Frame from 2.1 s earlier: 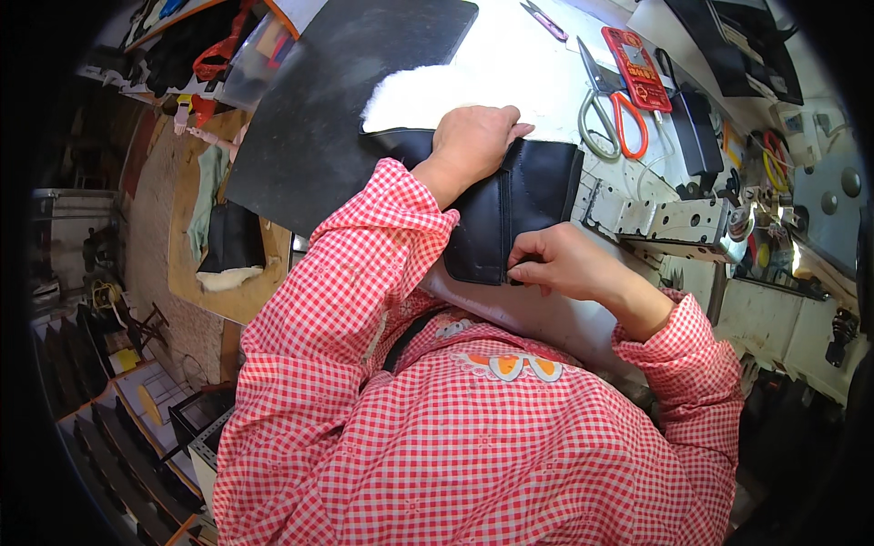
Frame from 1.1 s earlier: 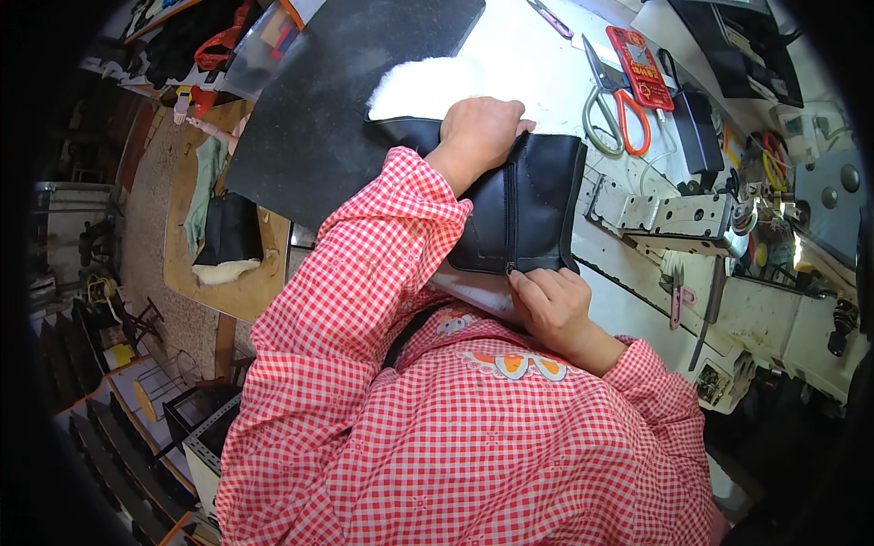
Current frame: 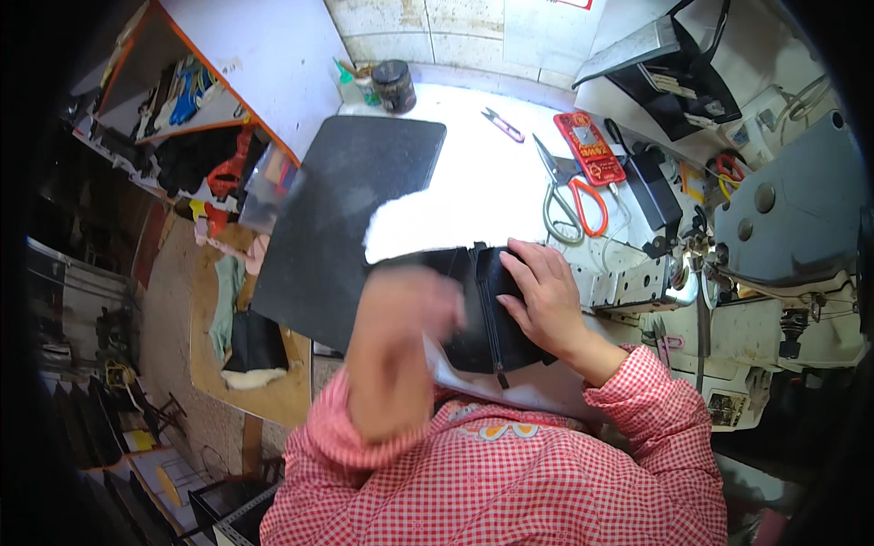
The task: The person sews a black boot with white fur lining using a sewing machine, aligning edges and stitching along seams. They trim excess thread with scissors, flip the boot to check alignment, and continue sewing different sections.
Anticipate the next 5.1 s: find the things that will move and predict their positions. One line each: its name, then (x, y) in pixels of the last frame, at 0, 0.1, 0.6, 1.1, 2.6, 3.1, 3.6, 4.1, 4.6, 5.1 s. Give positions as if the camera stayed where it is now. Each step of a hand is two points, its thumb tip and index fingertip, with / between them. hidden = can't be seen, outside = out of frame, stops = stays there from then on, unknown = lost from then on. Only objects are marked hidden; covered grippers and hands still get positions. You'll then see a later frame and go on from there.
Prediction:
black leather boot upper with white fur lining: (478, 293) (466, 292) (469, 301) (449, 280) (491, 294) (498, 283) (497, 283) (497, 287) (492, 296) (495, 294)
left hand: (446, 337)/(443, 319) outside (451, 393)/(454, 375) (410, 329)/(380, 288) (471, 359)/(485, 340) (490, 340)/(491, 316) (488, 338)/(486, 324) (494, 343)/(498, 329) (491, 369)/(496, 367) (479, 324)/(487, 327)
right hand: (505, 298)/(506, 257) (496, 284)/(495, 241) (462, 277)/(463, 261) (430, 343)/(422, 354) (521, 356)/(518, 331) (511, 346)/(510, 323) (516, 337)/(517, 328) (519, 329)/(522, 324) (511, 339)/(515, 334) (512, 336)/(516, 331)

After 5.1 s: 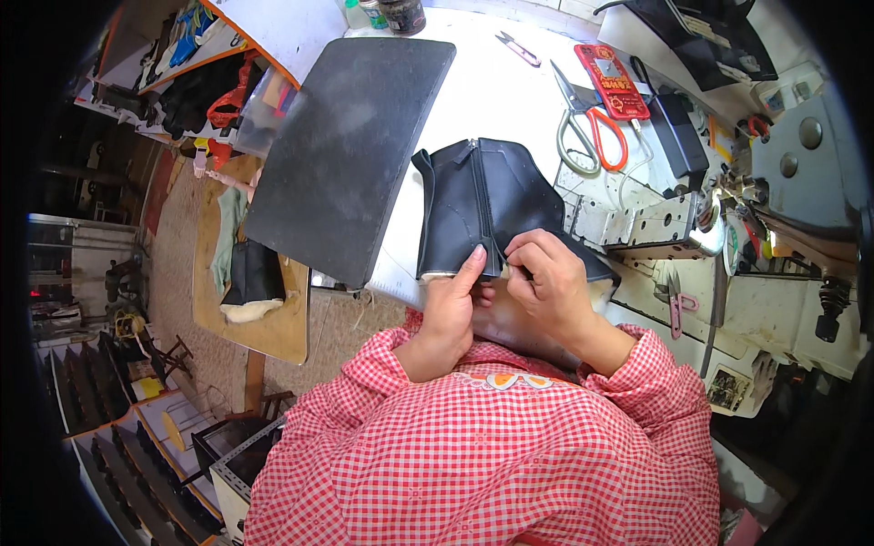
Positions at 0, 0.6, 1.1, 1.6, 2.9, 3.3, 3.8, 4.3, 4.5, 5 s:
black leather boot upper with white fur lining: (497, 218) (497, 220) (489, 228) (488, 234) (511, 256) (539, 316) (713, 338) (736, 297) (727, 282) (727, 278)
left hand: (477, 251)/(486, 256) (471, 215)/(479, 212) (475, 265)/(474, 218) (459, 237)/(466, 213) (485, 269)/(500, 249) (509, 321)/(530, 303) (705, 300)/(705, 294) (706, 270)/(701, 263) (674, 264)/(674, 258) (685, 247)/(680, 252)
right hand: (512, 267)/(517, 261) (520, 267)/(526, 255) (510, 208)/(477, 197) (515, 215)/(492, 210) (548, 271)/(581, 238) (599, 322)/(579, 310) (755, 359)/(762, 345) (784, 310)/(789, 292) (775, 292)/(780, 282) (777, 268)/(784, 260)

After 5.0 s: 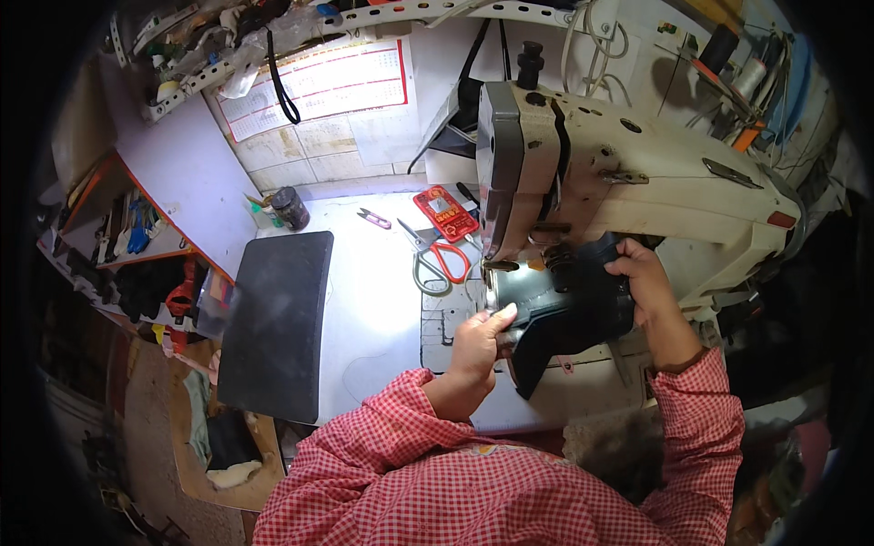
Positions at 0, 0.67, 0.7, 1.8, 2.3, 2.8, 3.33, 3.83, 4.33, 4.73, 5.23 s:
black leather boot upper with white fur lining: (560, 303) (554, 313) (553, 311) (528, 317) (501, 332) (500, 336) (530, 304) (524, 315) (519, 317) stops
left hand: (507, 304)/(511, 309) (497, 300)/(501, 306) (497, 300)/(501, 306) (478, 294)/(484, 287) (482, 295)/(487, 296) (482, 298)/(490, 295) (484, 293)/(490, 298) (483, 295)/(491, 294) (478, 289)/(485, 282) stops
right hand: (605, 265)/(607, 255) (603, 263)/(603, 251) (604, 262)/(603, 250) (588, 260)/(594, 251) (495, 292)/(504, 279) (499, 284)/(503, 279) (479, 359)/(481, 357) (548, 362)/(552, 342) (813, 189)/(819, 181) (802, 193)/(802, 183) (807, 242)/(802, 232)

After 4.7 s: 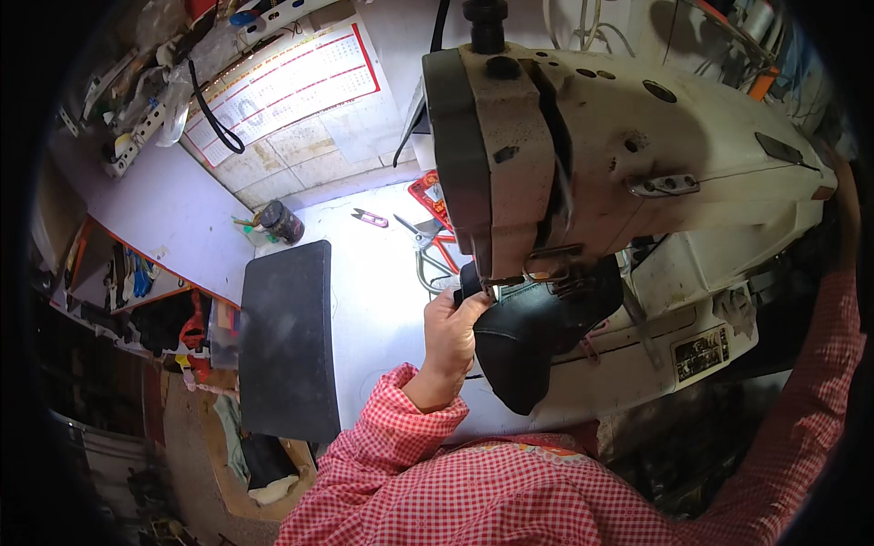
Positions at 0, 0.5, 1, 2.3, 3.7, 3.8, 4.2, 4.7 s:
black leather boot upper with white fur lining: (533, 324) (533, 322) (530, 321) (527, 298) (521, 325) stops
left hand: (483, 296)/(488, 284) (484, 298)/(489, 283) (479, 299)/(487, 287) (490, 344)/(491, 342) (483, 293)/(488, 288) stops
right hand: (825, 146)/(823, 135) (837, 204)/(830, 192) (832, 209)/(821, 197) (528, 341)/(500, 324) (519, 334)/(506, 324) (520, 332)/(506, 322) (521, 328)/(505, 319) (517, 321)/(506, 313)

